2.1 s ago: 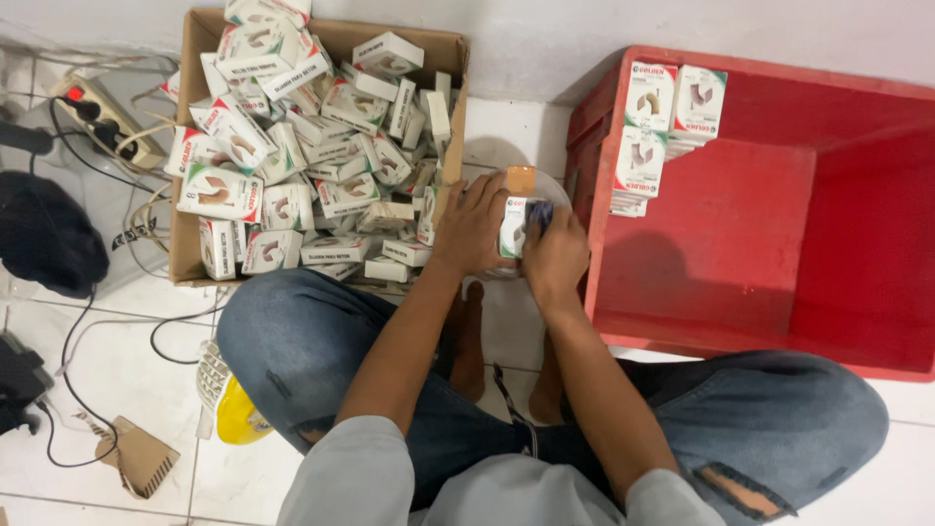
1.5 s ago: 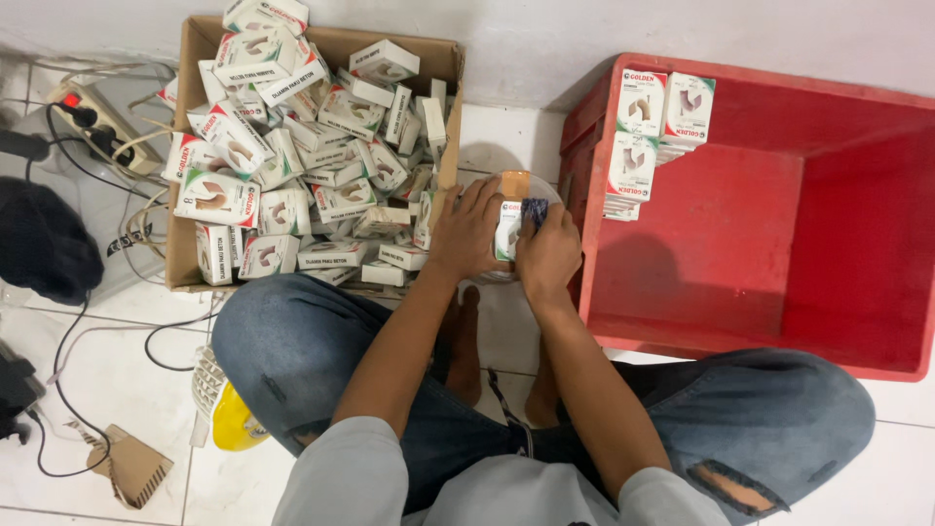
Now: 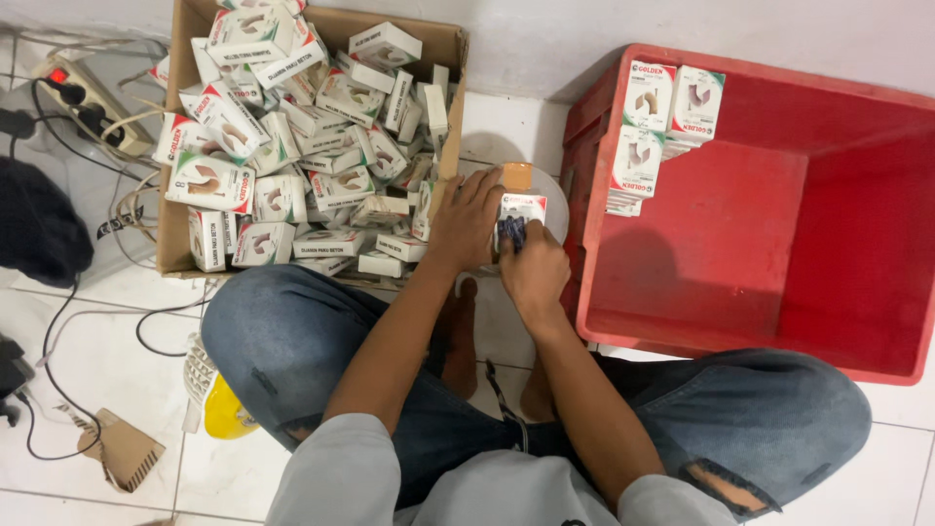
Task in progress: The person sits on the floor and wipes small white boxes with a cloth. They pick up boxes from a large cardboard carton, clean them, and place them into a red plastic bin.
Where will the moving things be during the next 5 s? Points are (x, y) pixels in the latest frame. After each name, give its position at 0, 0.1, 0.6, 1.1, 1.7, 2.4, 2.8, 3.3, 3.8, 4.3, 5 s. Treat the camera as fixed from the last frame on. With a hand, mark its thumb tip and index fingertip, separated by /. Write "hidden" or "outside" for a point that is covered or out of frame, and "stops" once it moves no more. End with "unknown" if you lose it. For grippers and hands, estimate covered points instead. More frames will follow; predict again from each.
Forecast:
blue patterned cloth: (511, 232) (511, 233) (512, 226) (515, 215) (514, 208) (518, 240) (520, 244) (520, 222) (518, 208) (539, 201) (592, 209)
small white Golden box: (522, 224) (521, 223) (521, 223) (522, 222) (521, 222) (521, 223) (521, 223) (521, 224) (517, 224) (520, 221) (543, 212)
left hand: (500, 237)/(500, 192) (503, 232)/(501, 192) (494, 224)/(501, 193) (498, 225)/(502, 194) (502, 231)/(499, 196) (517, 266)/(500, 195) (516, 264)/(501, 195) (517, 268)/(500, 192) (497, 241)/(502, 195) (525, 258)/(501, 193) (548, 256)/(554, 171)
right hand: (509, 244)/(526, 239) (509, 245)/(526, 241) (509, 238)/(527, 232) (510, 224)/(530, 220) (510, 223)/(529, 216) (524, 250)/(525, 236) (527, 254)/(527, 241) (524, 235)/(529, 215) (519, 221)/(533, 207) (535, 213)/(553, 205) (592, 210)/(603, 215)

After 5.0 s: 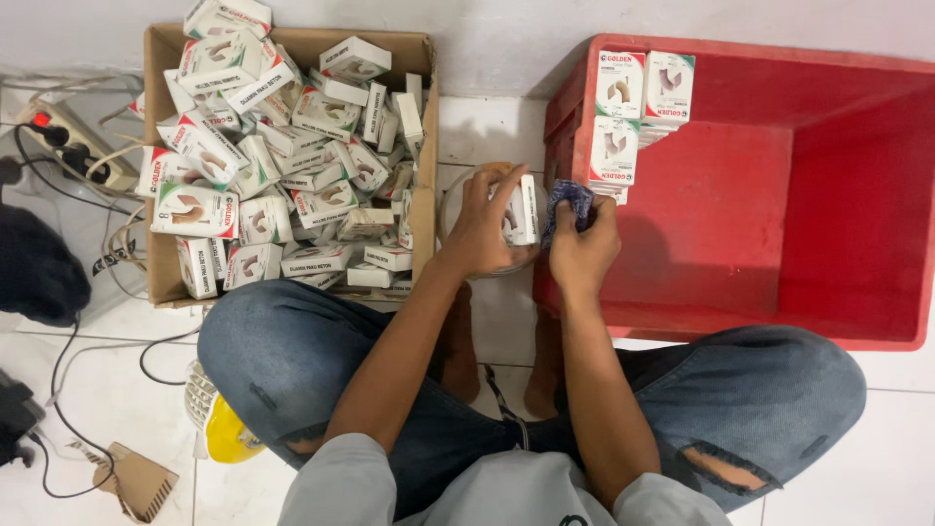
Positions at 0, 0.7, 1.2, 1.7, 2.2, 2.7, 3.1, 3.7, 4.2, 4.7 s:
blue patterned cloth: (568, 203) (535, 183) (531, 216) (507, 203) (503, 210) (517, 225) (516, 213) (513, 215) (507, 209) (509, 195)
small white Golden box: (520, 210) (508, 211) (501, 222) stops
left hand: (530, 254)/(527, 169) (530, 257)/(508, 170) (491, 261)/(477, 191) (487, 262)/(479, 195) (476, 248)/(476, 195) (494, 255)/(476, 198) (496, 259)/(475, 198) stops
right hand: (568, 204)/(580, 208) (531, 184)/(545, 182) (533, 225)/(548, 215) (503, 214)/(520, 205) (501, 223)/(518, 213) (515, 237)/(530, 228) (515, 225)/(532, 218) (511, 227)/(527, 220) (513, 217)/(522, 213) (509, 205)/(521, 197)

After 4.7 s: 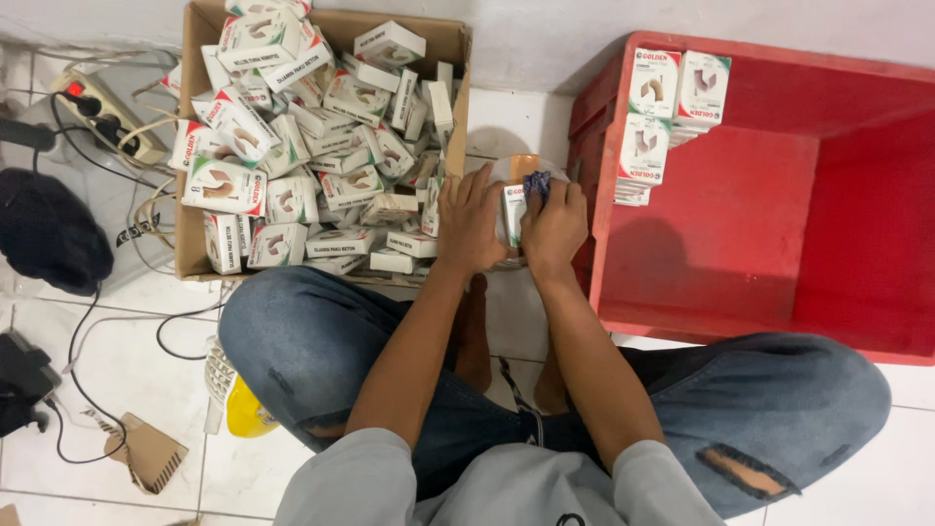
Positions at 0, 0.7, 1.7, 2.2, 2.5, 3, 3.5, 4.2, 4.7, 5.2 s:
blue patterned cloth: (538, 186) (544, 212) (517, 208) (516, 203) (518, 220) (516, 219) (517, 215) (558, 201) (593, 209) (738, 210)
small white Golden box: (522, 215) (525, 214) (525, 214) (526, 213) (528, 210) (529, 210) (529, 211) (525, 218) (568, 191) (706, 202)
left hand: (512, 251)/(502, 186) (512, 250)/(502, 187) (487, 230)/(505, 189) (488, 233)/(502, 188) (489, 226)/(503, 187) (493, 230)/(503, 189) (490, 229)/(504, 190) (521, 253)/(506, 183) (544, 216)/(537, 181) (692, 232)/(695, 209)
right hand: (537, 196)/(550, 188) (546, 221)/(556, 216) (521, 220)/(531, 205) (517, 217)/(528, 202) (520, 235)/(528, 221) (519, 233)/(527, 221) (520, 228)/(527, 214) (557, 211)/(571, 205) (595, 207)/(602, 211) (741, 210)/(740, 218)

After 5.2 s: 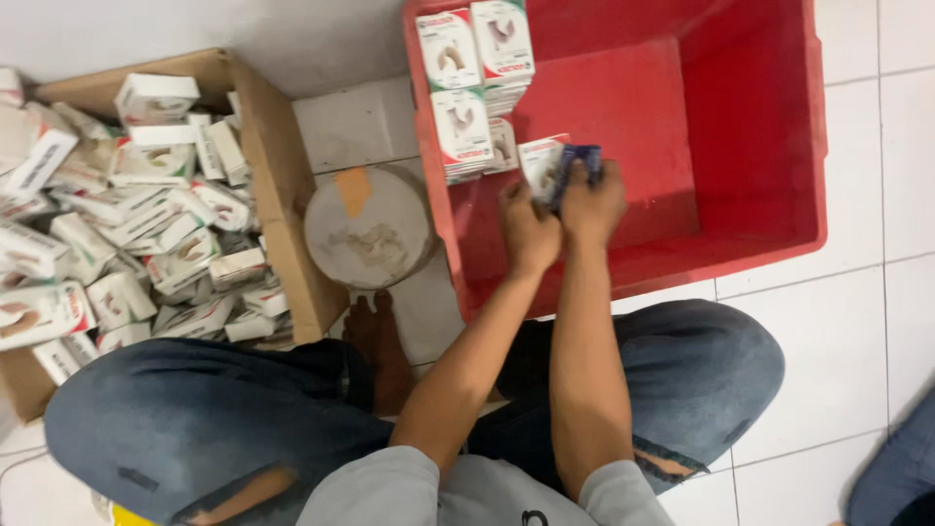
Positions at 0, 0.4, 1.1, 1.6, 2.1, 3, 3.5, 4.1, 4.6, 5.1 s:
blue patterned cloth: (579, 165) (529, 148) (524, 148) (565, 124) (243, 222) (72, 343) (119, 261) (389, 225) (389, 241) (368, 209)
small white Golden box: (544, 168) (501, 147) (495, 136) (472, 128) hidden hidden hidden hidden hidden hidden
small white Golden box: (140, 347) (140, 347) (140, 347) (140, 347) (149, 343) (165, 337) (156, 255) (384, 194) (392, 226) (390, 228)
left hand: (541, 204)/(537, 178) (504, 177)/(493, 157) (512, 180)/(505, 163) (464, 193)/(472, 168) outside (113, 362)/(70, 377) (84, 319)/outside (345, 267)/(301, 204) (367, 276)/(347, 223) (371, 285)/(329, 219)
right hand: (581, 165)/(584, 172) (530, 145)/(537, 152) (523, 140)/(525, 151) (583, 123)/(576, 128) (232, 211)/(228, 218) (54, 345)/(77, 343) (101, 248)/(100, 254) (386, 212)/(386, 217) (391, 247)/(406, 237) (368, 217)/(384, 205)

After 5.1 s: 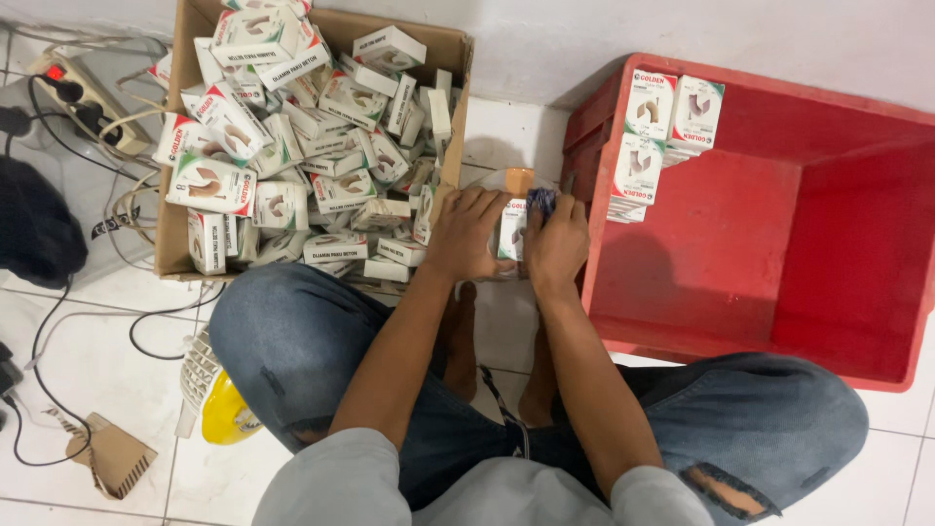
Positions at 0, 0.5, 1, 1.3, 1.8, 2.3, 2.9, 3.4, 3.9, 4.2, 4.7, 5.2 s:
blue patterned cloth: (541, 202) (538, 204) (526, 213) (514, 213) (512, 205) (513, 200) (515, 199) (518, 205) (511, 219) (531, 204) (532, 199) (575, 229)
left hand: (515, 268)/(510, 197) (511, 262)/(505, 197) (497, 266)/(502, 196) (486, 241)/(496, 199) (487, 246)/(495, 200) (487, 238)/(495, 200) (490, 262)/(495, 200) (489, 246)/(496, 200) (483, 236)/(499, 202) (499, 258)/(500, 199) (508, 262)/(500, 199) (538, 272)/(538, 194)
right hand: (537, 209)/(557, 204) (534, 213)/(553, 208) (522, 223)/(539, 216) (510, 225)/(528, 214) (510, 214)/(527, 207) (510, 212)/(527, 206) (510, 209)/(530, 201) (516, 219)/(531, 210) (509, 232)/(525, 222) (527, 214)/(544, 206) (530, 207)/(545, 203) (574, 227)/(586, 233)

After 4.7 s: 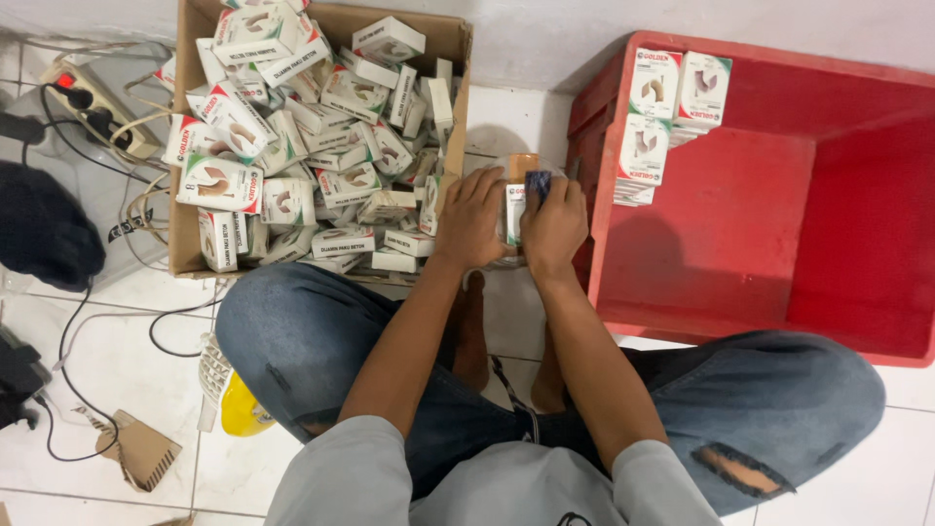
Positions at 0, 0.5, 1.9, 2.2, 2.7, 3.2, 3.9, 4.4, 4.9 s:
blue patterned cloth: (538, 184) (582, 212) (577, 199) (558, 207) (532, 185) (535, 179) (538, 198) (547, 186) (551, 214)
small white Golden box: (522, 213) (542, 215) (541, 208) (528, 211) (518, 213) (520, 210) (525, 209) stops
left hand: (515, 248)/(506, 185) (546, 258)/(543, 178) (548, 250)/(542, 161) (534, 251)/(529, 173) (510, 243)/(503, 183) (508, 239)/(503, 185) (503, 238)/(502, 184) (516, 245)/(503, 184) (529, 245)/(509, 179)
right hand: (536, 192)/(551, 188) (581, 211)/(592, 216) (577, 194)/(585, 202) (556, 203)/(568, 207) (531, 196)/(547, 187) (532, 191)/(550, 184) (537, 210)/(554, 203) (541, 200)/(561, 193) (549, 216)/(566, 215)

